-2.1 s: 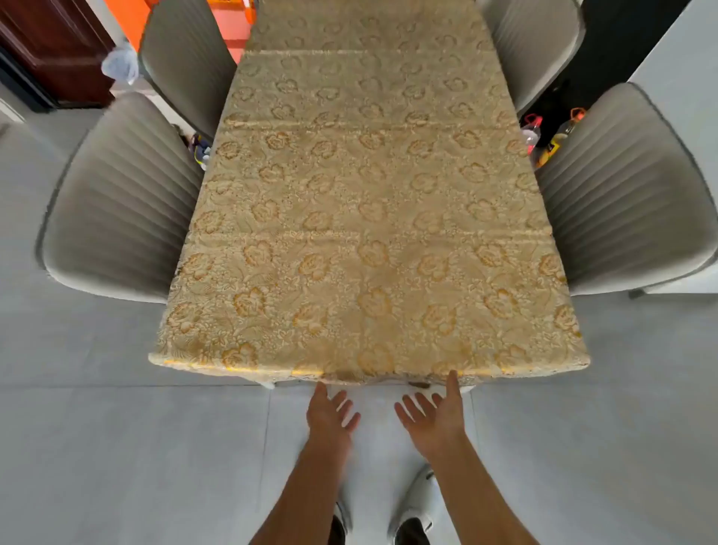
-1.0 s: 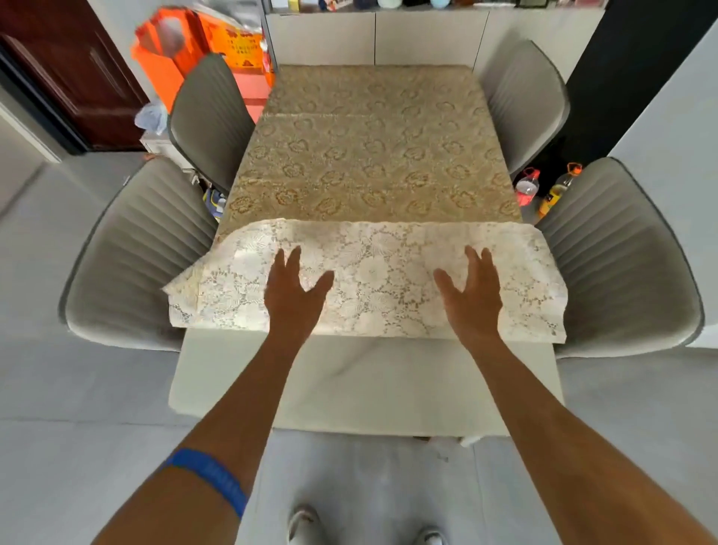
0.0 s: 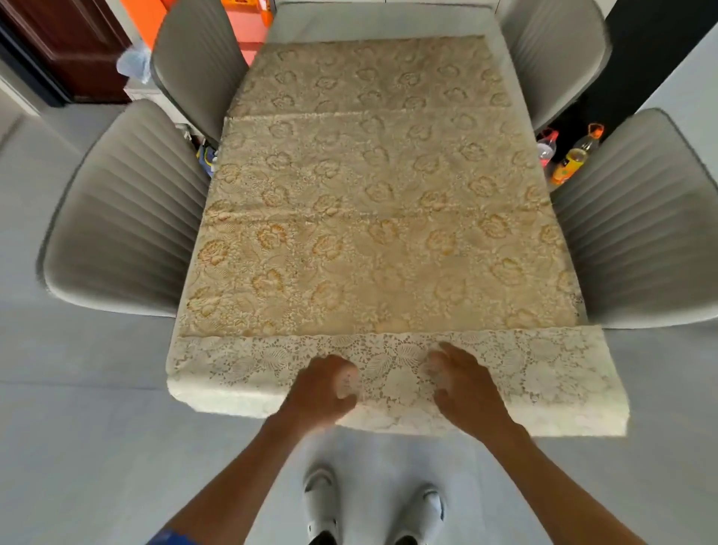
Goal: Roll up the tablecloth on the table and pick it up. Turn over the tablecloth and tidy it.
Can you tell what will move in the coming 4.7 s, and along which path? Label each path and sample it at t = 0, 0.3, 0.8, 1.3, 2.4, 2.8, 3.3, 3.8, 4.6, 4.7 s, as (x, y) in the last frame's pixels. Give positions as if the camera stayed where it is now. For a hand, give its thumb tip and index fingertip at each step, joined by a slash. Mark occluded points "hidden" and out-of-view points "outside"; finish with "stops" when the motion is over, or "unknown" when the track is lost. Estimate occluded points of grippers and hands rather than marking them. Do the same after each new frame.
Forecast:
gold and cream lace tablecloth: (379, 219) (371, 225) (382, 366) outside hidden hidden outside hidden outside outside
left hand: (353, 389)/(349, 354) (338, 374)/(335, 350) outside outside unknown
right hand: (440, 389)/(430, 350) (439, 380)/(423, 358) outside outside unknown

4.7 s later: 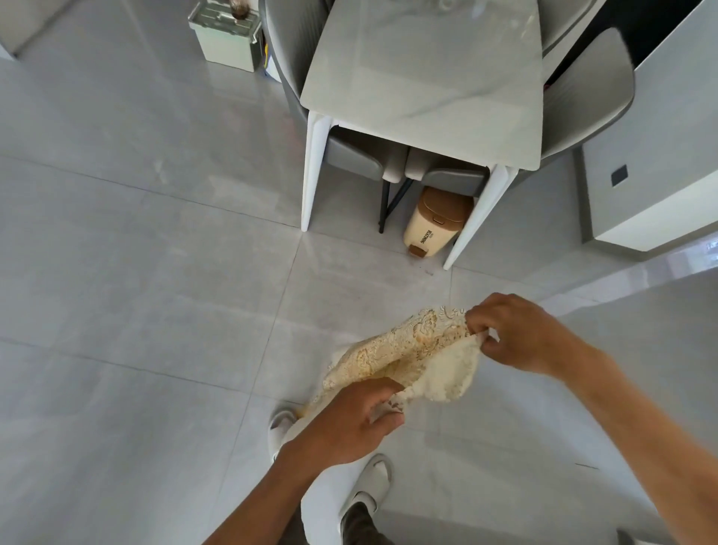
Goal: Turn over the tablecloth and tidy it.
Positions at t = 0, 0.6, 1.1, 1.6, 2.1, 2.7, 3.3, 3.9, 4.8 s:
gold and cream lace tablecloth: (404, 357) (410, 372) (451, 376) (460, 363) (509, 363) (465, 365) (463, 327) (438, 339) (446, 311)
left hand: (404, 412)/(402, 403) (432, 430)/(431, 412) (416, 397)/(407, 376) (424, 354)/(425, 344) (479, 360)/(467, 352) (488, 336)/(473, 311) (401, 319)/(386, 319) (331, 305)/(318, 306) (346, 332)/(349, 328)
right hand: (485, 340)/(473, 336) (471, 402)/(466, 401) (554, 377)/(553, 386) (582, 358)/(580, 365) (637, 351)/(626, 352) (491, 311)/(488, 313) (531, 307)/(527, 291) (456, 292)/(458, 296) (487, 293)/(474, 286)

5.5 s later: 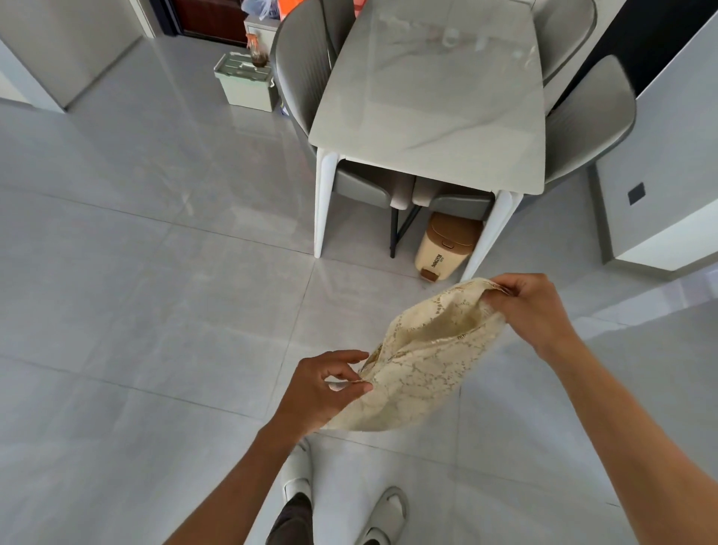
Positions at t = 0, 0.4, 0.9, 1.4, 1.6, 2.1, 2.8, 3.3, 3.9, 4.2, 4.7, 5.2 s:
gold and cream lace tablecloth: (421, 360) (435, 359) (459, 352) (470, 359) (465, 364) (422, 367) (395, 343) (394, 364) (325, 357) (330, 343) (366, 347) (360, 324)
left hand: (373, 386)/(366, 384) (392, 353)/(396, 343) (424, 357)/(439, 332) (427, 347)/(430, 325) (410, 327)/(413, 320) (440, 328)/(425, 319) (388, 309)/(397, 302) (408, 314)/(399, 303) (377, 313)/(368, 304) (343, 300)/(342, 286) (354, 293)/(355, 277) (362, 265)/(371, 240)
right hand: (482, 292)/(473, 293) (479, 317)/(473, 309) (495, 313)/(483, 302) (509, 320)/(496, 308) (523, 331)/(510, 318) (434, 329)/(446, 339) (427, 315)/(424, 321) (395, 328)/(403, 310) (348, 329)/(356, 315) (355, 299)/(355, 295) (366, 304)/(368, 291) (379, 333)/(377, 311)

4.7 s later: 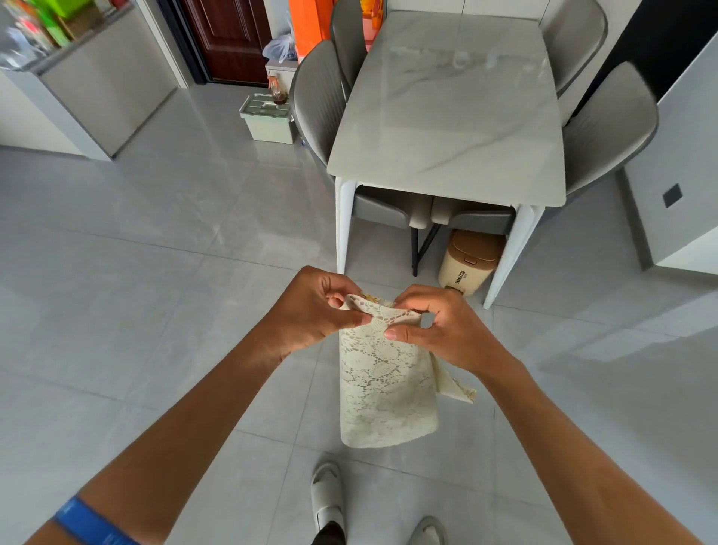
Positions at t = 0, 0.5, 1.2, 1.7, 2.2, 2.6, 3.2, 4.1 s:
gold and cream lace tablecloth: (385, 373) (379, 350) (350, 317) (366, 302) (376, 307) (379, 307) (411, 344) (416, 310)
left hand: (371, 321)/(371, 306) (376, 295)/(383, 271) (273, 227)/(282, 225) (249, 197)/(253, 195) (244, 170)/(245, 166) (200, 175)/(198, 172) (226, 282)/(227, 279) (315, 291)/(333, 286)
right hand: (383, 331)/(384, 318) (400, 358)/(397, 335) (457, 315)/(448, 308) (500, 323)/(494, 327) (536, 355)/(527, 355) (550, 313)/(545, 327) (540, 273)/(566, 296) (512, 279)/(507, 286)

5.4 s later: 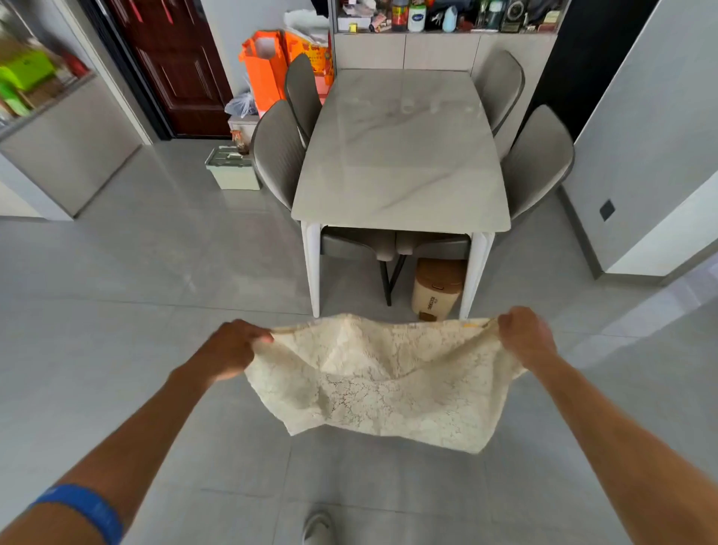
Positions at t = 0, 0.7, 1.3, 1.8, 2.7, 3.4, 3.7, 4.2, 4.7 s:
gold and cream lace tablecloth: (384, 376) (379, 381) (385, 404) (366, 370) (375, 350) (369, 305) (373, 317) (367, 364) (377, 292)
left hand: (239, 344)/(270, 336) (295, 384)/(327, 367) (391, 372)/(374, 386) (357, 342)/(345, 360) (279, 307)/(284, 306) (284, 268)/(279, 251) (292, 289)/(291, 292) (280, 305)/(284, 291) (283, 249)/(283, 248)
right hand: (507, 320)/(505, 330) (446, 357)/(447, 364) (399, 342)/(390, 349) (439, 343)/(435, 319) (456, 287)/(460, 285) (450, 258)/(450, 252) (453, 273)/(450, 280) (435, 294)/(432, 275) (457, 247)/(458, 248)

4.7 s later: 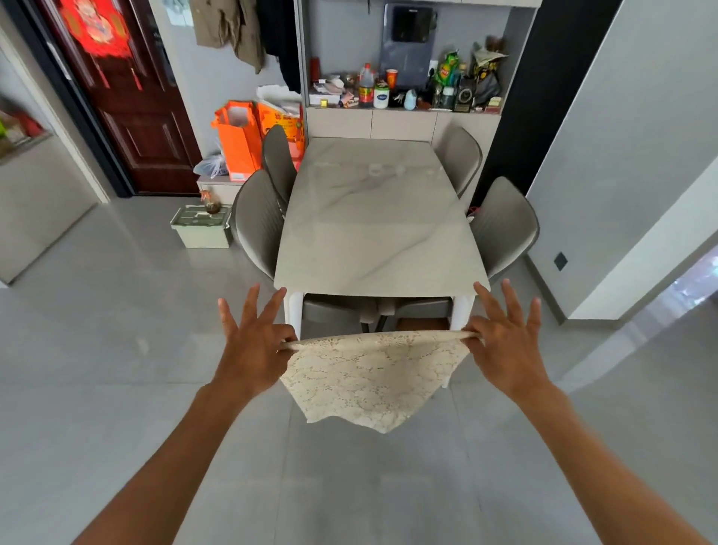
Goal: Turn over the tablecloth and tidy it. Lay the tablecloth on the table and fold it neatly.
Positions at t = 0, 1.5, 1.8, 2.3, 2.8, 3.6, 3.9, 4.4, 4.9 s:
gold and cream lace tablecloth: (376, 373) (364, 235) (364, 235) (364, 235) (364, 235) (364, 235) (364, 235) (366, 235) (368, 224)
left hand: (289, 351)/(290, 351) (347, 232)/(340, 219) (376, 200)/(367, 185) (469, 182)/(451, 161) (477, 165)/(459, 152) (448, 175)/(433, 166) (429, 182)/(417, 179) (394, 200)/(384, 197) (394, 195)/(392, 190)
right hand: (471, 340)/(472, 341) (405, 247)/(405, 234) (416, 210)/(415, 198) (507, 181)/(508, 155) (516, 153)/(510, 133) (459, 157)/(448, 154) (432, 167)/(425, 165) (387, 190)/(379, 186) (386, 174)/(385, 172)

